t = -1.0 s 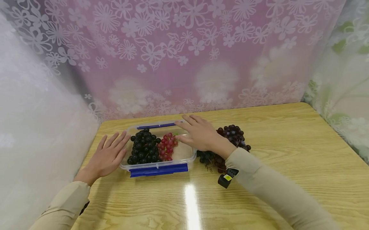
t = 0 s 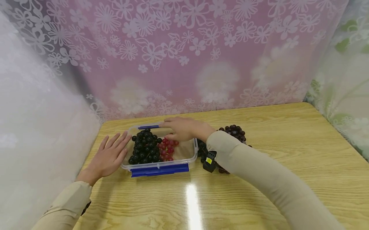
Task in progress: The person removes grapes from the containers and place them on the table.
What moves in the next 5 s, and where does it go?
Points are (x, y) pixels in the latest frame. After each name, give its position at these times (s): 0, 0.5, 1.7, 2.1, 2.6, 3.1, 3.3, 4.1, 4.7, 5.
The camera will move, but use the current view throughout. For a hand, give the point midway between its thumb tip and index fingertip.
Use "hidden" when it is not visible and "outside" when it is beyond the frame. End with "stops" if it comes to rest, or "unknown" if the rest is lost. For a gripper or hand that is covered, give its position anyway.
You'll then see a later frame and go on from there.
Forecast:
small bunch of bright red grapes: (167, 148) (167, 148) (167, 150) (166, 149) (167, 144) (168, 141) (168, 141) (192, 122) (227, 114) (245, 119)
right hand: (165, 132) (166, 140) (174, 146) (173, 146) (171, 138) (174, 136) (175, 135) (199, 118) (236, 113) (253, 117)

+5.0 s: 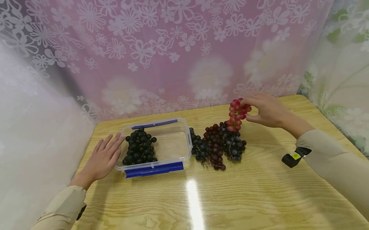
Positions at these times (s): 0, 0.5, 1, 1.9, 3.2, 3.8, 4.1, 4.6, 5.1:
small bunch of bright red grapes: (238, 114) (255, 123) (255, 131) (247, 137) stops
right hand: (246, 112) (261, 122) (263, 130) (255, 133) (258, 119) unknown

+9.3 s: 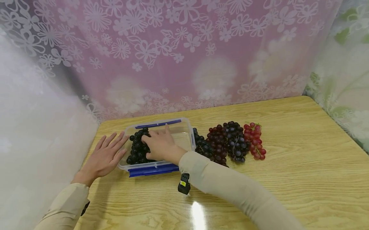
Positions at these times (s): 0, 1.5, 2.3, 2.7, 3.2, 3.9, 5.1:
large bunch of black grapes: (141, 147) (143, 147) (142, 148) (143, 148) (154, 142) (168, 128) (241, 100)
right hand: (149, 149) (150, 143) (150, 144) (151, 143) (156, 136) (168, 120) (249, 90)

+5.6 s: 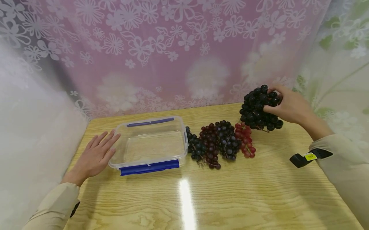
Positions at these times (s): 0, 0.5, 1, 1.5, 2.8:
large bunch of black grapes: (261, 109) (267, 116) (270, 121) (271, 127) (264, 127)
right hand: (266, 100) (273, 107) (278, 115) (280, 124) (263, 124)

